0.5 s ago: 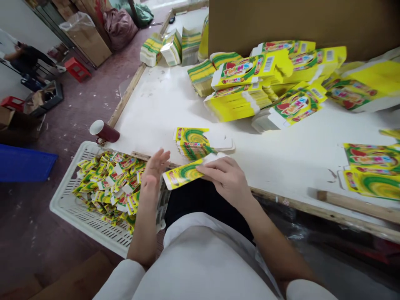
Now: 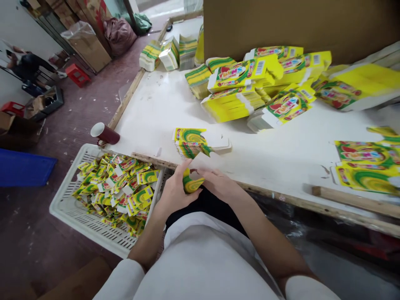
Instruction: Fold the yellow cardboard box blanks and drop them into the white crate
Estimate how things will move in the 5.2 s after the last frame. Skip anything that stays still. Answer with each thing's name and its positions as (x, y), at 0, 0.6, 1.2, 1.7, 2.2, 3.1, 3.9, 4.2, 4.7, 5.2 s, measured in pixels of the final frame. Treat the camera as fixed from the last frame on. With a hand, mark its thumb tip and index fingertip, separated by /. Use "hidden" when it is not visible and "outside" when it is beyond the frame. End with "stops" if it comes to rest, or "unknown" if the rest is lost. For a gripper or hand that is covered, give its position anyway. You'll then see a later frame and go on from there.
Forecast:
yellow box blank: (194, 177) (190, 166) (188, 166) (187, 168) (185, 169) (144, 167) hidden hidden hidden hidden
yellow box blank: (198, 137) (198, 137) (198, 137) (198, 137) (198, 137) (198, 137) (168, 162) (166, 164) (188, 168) (197, 175)
left hand: (198, 188)/(191, 161) (193, 176)/(173, 156) (182, 167)/(175, 159) (180, 165)/(173, 158) (178, 166)/(171, 160) (139, 166)/(132, 161) (163, 158)/(174, 150) (154, 163)/(170, 158) (161, 176)/(170, 155) (202, 187)/(192, 162)
right hand: (197, 168)/(185, 160) (201, 170)/(191, 156) (198, 173)/(192, 167) (200, 177)/(193, 169) (196, 177)/(188, 170) (195, 156)/(198, 134) (185, 179)/(183, 166) (179, 182)/(180, 169) (202, 168)/(193, 169) (196, 167)/(187, 156)

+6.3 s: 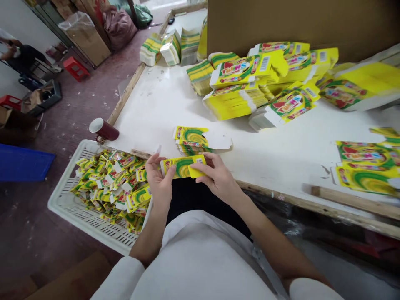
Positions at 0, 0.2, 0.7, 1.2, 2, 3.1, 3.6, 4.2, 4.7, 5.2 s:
yellow box blank: (199, 137) (199, 137) (199, 137) (196, 137) (174, 164) (187, 165) (196, 179) (194, 174) (190, 164) (190, 167)
left hand: (176, 164)/(159, 155) (175, 163)/(157, 155) (179, 162)/(166, 153) (125, 167)/(102, 162) (149, 169)/(169, 151) (155, 170)/(166, 144) (199, 191)/(198, 167) (201, 183)/(184, 154) (183, 169)/(172, 157) (183, 168)/(178, 160)
right hand: (195, 177)/(189, 166) (195, 177)/(189, 168) (195, 171)/(193, 154) (204, 146)/(203, 131) (181, 178)/(180, 165) (201, 167)/(190, 164) (201, 170)/(191, 154) (199, 177)/(186, 162) (200, 174)/(190, 164) (197, 173)/(193, 154)

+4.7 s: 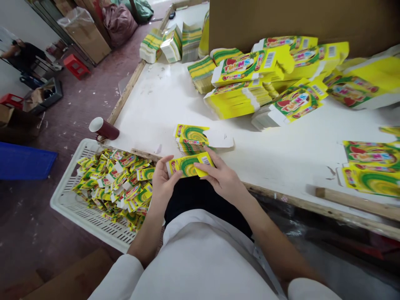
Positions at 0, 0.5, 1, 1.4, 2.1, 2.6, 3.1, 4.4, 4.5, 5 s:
yellow box blank: (201, 134) (201, 134) (197, 137) (169, 165) (182, 168) (201, 167) (195, 176) hidden hidden hidden
yellow box blank: hidden hidden hidden (200, 135) (200, 135) (200, 135) (200, 135) (196, 137) (197, 136) (167, 169)
left hand: (183, 170)/(172, 158) (183, 168)/(178, 160) (132, 166)/(124, 161) (166, 162)/(175, 153) (159, 165)/(174, 156) (201, 187)/(189, 160) (198, 190)/(200, 171) (117, 167)/(107, 165) (130, 164)/(120, 160) (155, 170)/(170, 160)
right hand: (201, 174)/(190, 165) (197, 173)/(194, 154) (204, 145)/(201, 134) (181, 187)/(182, 171) (199, 170)/(194, 170) (211, 165)/(203, 147) (189, 187)/(188, 157) (202, 145)/(201, 131) (203, 146)/(202, 133) (175, 190)/(178, 172)

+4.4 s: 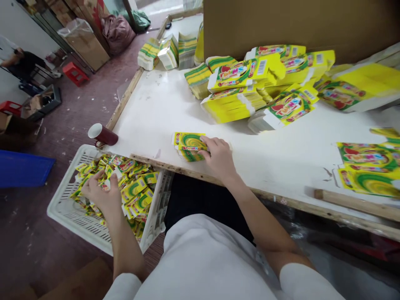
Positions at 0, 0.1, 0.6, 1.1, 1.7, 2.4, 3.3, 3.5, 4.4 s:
yellow box blank: (195, 141) (196, 140) (166, 174) (188, 172) (197, 185) (191, 180) (186, 173) (184, 172) hidden
left hand: (116, 172)/(106, 170) (129, 169)/(119, 165) (154, 175)/(170, 164) (158, 186)/(172, 156) (203, 198)/(193, 173) (198, 185)/(181, 160) (175, 169)/(166, 163) (174, 169)/(163, 163) (150, 196)/(144, 185)
right hand: (201, 149)/(199, 135) (201, 149)/(200, 137) (175, 195)/(178, 176) (204, 173)/(192, 172) (203, 185)/(183, 171) (198, 179)/(189, 160) (197, 185)/(188, 176) (197, 184)/(189, 176) (170, 197)/(164, 181)

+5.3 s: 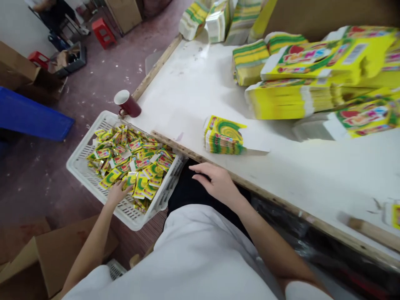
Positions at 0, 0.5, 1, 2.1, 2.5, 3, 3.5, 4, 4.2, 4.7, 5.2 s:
yellow box blank: (234, 131) (234, 131) (234, 131) (229, 130) (231, 130) (211, 148) (199, 157) (216, 152) (213, 155) (220, 160) (218, 169)
left hand: (130, 184)/(126, 180) (161, 195)/(161, 195) (160, 198)/(161, 198) (175, 171)/(175, 174) (210, 159)/(210, 163) (201, 158)/(204, 146) (183, 154)/(201, 150) (201, 156)/(210, 162) (205, 157)/(208, 163) (215, 181)/(214, 154) (214, 185)/(220, 162)
right hand: (195, 174)/(188, 170) (169, 183)/(165, 174) (170, 178)/(167, 178) (231, 149)/(226, 142) (238, 141)/(238, 130) (221, 161)/(226, 148) (200, 177)/(205, 162) (220, 162)/(222, 163) (216, 166)/(219, 169) (227, 175)/(247, 147) (216, 177)/(214, 152)

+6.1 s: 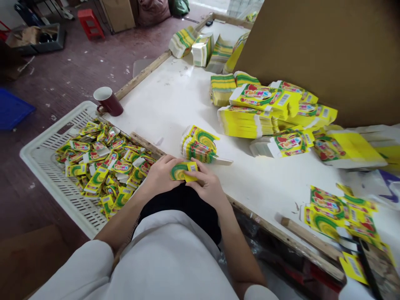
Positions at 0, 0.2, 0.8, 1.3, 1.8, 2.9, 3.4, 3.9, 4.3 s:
yellow box blank: (208, 140) (208, 140) (208, 140) (206, 140) (178, 160) (184, 166) (189, 174) (191, 186) (189, 176)
left hand: (182, 179)/(186, 163) (186, 177)/(181, 155) (180, 166)/(174, 157) (124, 149)/(113, 140) (179, 155)/(184, 147) (180, 159)/(180, 158) (174, 185)/(182, 154) (189, 194)/(198, 172) (189, 182)/(183, 155)
right hand: (187, 181)/(183, 172) (190, 179)/(186, 171) (190, 177)/(193, 166) (209, 153)/(214, 141) (191, 173)/(195, 165) (189, 172)/(188, 173) (202, 179)/(188, 176) (194, 179)/(182, 163) (193, 179)/(191, 163)

